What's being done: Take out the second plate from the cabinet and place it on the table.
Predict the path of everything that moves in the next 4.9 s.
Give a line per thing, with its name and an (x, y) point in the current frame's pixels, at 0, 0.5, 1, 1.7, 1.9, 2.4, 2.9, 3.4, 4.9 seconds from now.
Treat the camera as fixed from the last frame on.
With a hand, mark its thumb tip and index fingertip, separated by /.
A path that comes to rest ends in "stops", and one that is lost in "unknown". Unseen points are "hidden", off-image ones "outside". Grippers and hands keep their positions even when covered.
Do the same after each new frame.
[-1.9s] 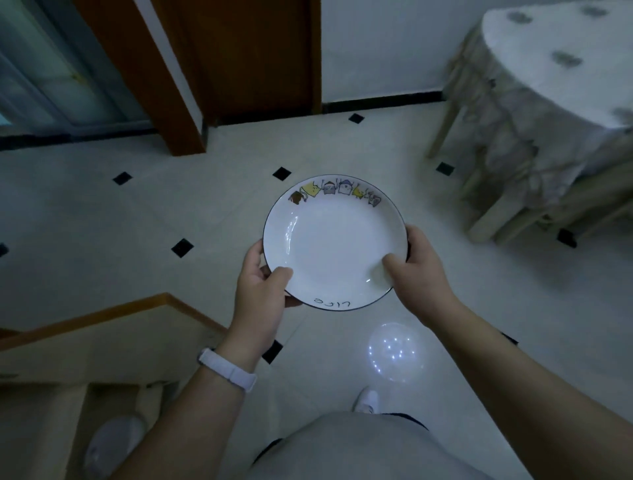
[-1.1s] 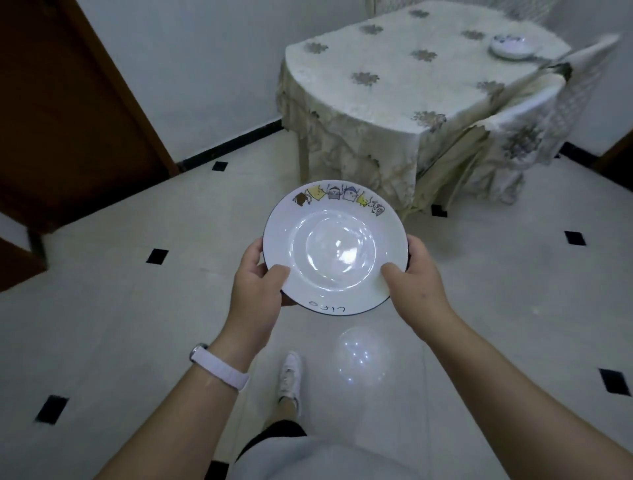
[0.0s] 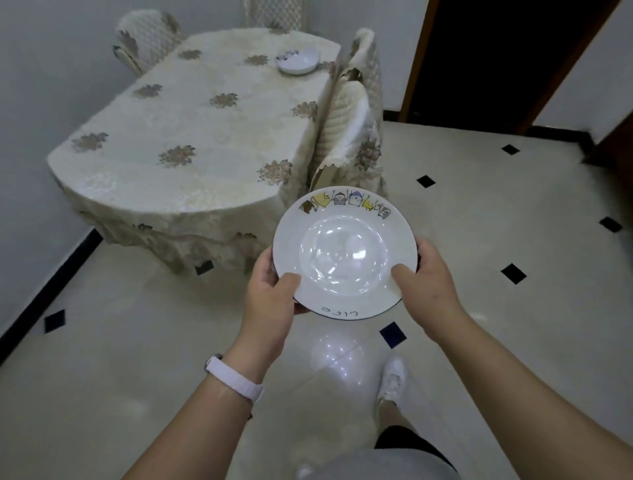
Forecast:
white cartoon-print plate: (345, 252) (455, 147) (485, 115) (394, 53) (364, 46) (302, 55) (278, 64) (267, 99) (266, 122)
left hand: (295, 277)/(292, 241) (415, 165)/(418, 135) (447, 129)/(446, 103) (366, 67)/(366, 44) (341, 61)/(333, 45) (290, 69)/(278, 57) (282, 79)/(264, 66) (269, 114)/(254, 104) (278, 114)/(262, 119)
right hand: (397, 267)/(393, 241) (495, 161)/(497, 135) (523, 131)/(526, 107) (426, 59)/(423, 45) (395, 50)/(390, 34) (326, 54)/(318, 43) (295, 59)/(281, 54) (284, 90)/(273, 86) (284, 87)/(275, 88)

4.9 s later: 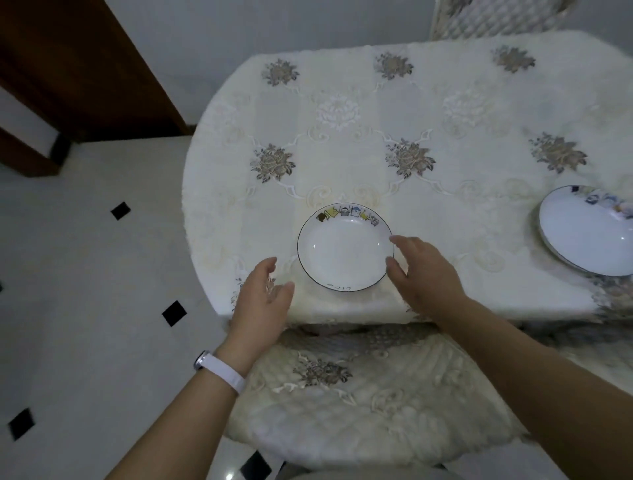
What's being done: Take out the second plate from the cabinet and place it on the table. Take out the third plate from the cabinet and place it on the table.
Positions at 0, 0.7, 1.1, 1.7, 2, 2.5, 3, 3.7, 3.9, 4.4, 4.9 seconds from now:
left hand: (289, 281)/(277, 258) (223, 416)/(205, 380) outside outside outside outside outside outside outside outside outside
right hand: (390, 259)/(393, 240) (295, 362)/(290, 327) outside/(187, 426) outside outside outside outside outside outside outside outside

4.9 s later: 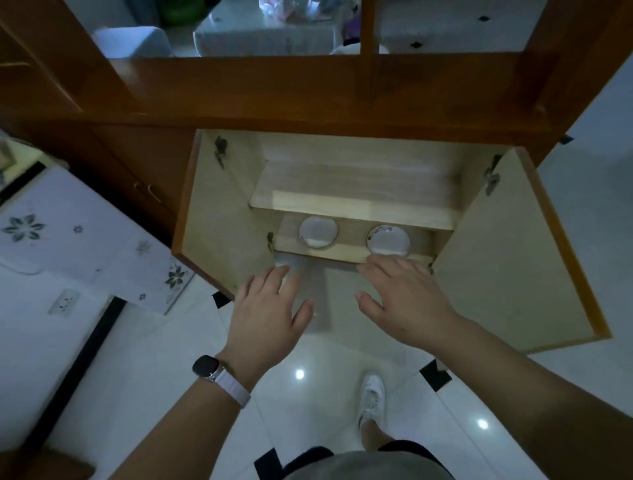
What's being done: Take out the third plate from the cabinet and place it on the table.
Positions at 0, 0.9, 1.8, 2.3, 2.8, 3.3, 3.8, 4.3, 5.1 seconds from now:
white cartoon-print plate: (318, 232) (318, 232) (318, 232) (318, 232) (318, 233) (321, 239) (322, 256) (327, 246) (372, 159)
left hand: (305, 301)/(292, 282) (299, 241)/(293, 231) (308, 262)/(305, 256) (305, 245)/(302, 242) (305, 238)/(303, 237) (310, 249)/(304, 244) (309, 270)/(303, 259) (310, 266)/(302, 253) (335, 186)/(335, 161)
right hand: (361, 293)/(365, 274) (336, 222)/(342, 215) (328, 256)/(333, 251) (332, 241)/(337, 243) (331, 239)/(331, 239) (335, 247)/(337, 238) (339, 267)/(342, 255) (351, 261)/(353, 243) (407, 198)/(412, 167)

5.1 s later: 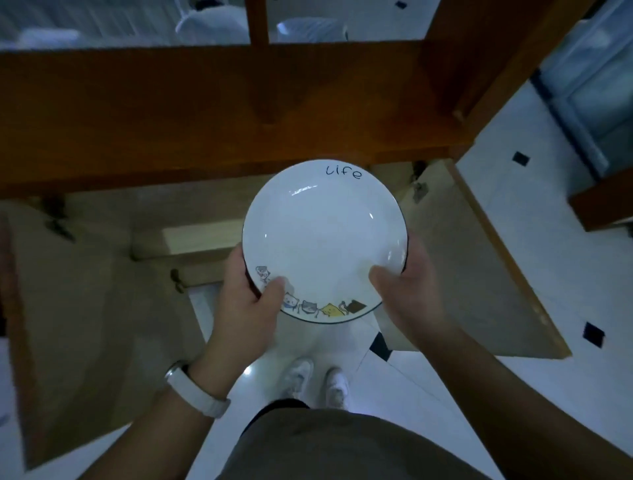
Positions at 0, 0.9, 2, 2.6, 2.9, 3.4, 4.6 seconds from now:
white cartoon-print plate: (324, 240) outside hidden hidden hidden hidden hidden
left hand: (279, 278)/(267, 241) (542, 377)/(591, 353) unknown
right hand: (376, 274)/(374, 237) outside unknown

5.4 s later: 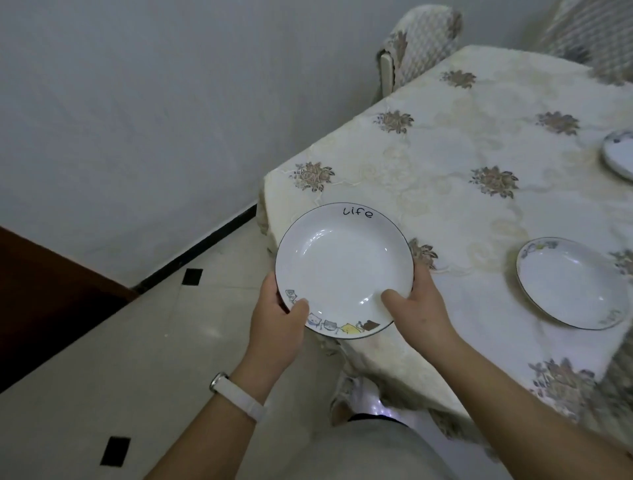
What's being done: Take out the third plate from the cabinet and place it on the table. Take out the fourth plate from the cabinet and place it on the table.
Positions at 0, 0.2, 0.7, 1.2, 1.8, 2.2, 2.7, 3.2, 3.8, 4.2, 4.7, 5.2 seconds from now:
white cartoon-print plate: (344, 270) (359, 244) (394, 242) (390, 245) (385, 247) (385, 243) (385, 242) (385, 242) hidden hidden hidden hidden
left hand: (302, 304)/(299, 268) (319, 268)/(316, 241) (352, 244)/(353, 226) (354, 236)/(361, 223) (353, 236)/(359, 225) (354, 224)/(361, 209) (381, 232)/(398, 228) (424, 340)/(454, 336) outside unknown
right hand: (387, 292)/(396, 256) (395, 267)/(404, 236) (423, 270)/(442, 250) (405, 277)/(429, 270) (395, 277)/(425, 274) (403, 275)/(418, 277) (418, 286)/(442, 290) (457, 409)/(481, 423) outside unknown

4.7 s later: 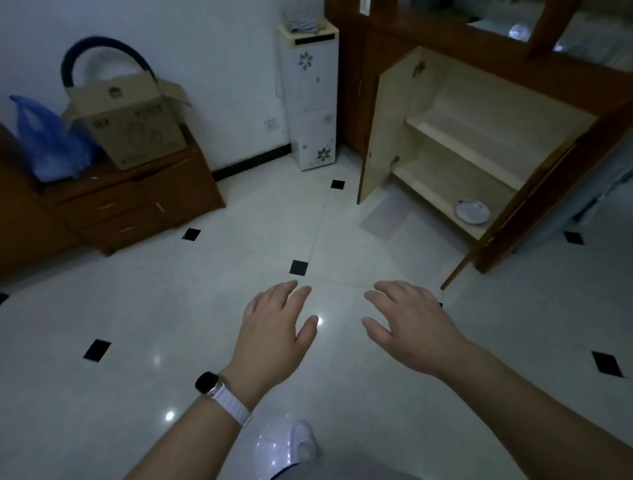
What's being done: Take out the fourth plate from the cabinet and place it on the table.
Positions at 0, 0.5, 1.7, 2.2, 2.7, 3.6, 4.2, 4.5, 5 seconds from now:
left hand: (311, 318)/(303, 292) (287, 247)/(288, 231) (401, 131)/(400, 127) (420, 116)/(424, 115) (427, 86)/(432, 89) (457, 125)/(460, 127) (452, 187)/(455, 185) (449, 202)/(452, 201) (459, 203)/(456, 205)
right hand: (365, 318)/(365, 293) (336, 250)/(344, 233) (439, 130)/(440, 137) (456, 119)/(463, 130) (452, 90)/(461, 105) (475, 132)/(480, 142) (464, 194)/(470, 198) (465, 212)/(472, 214) (481, 219)/(488, 225)

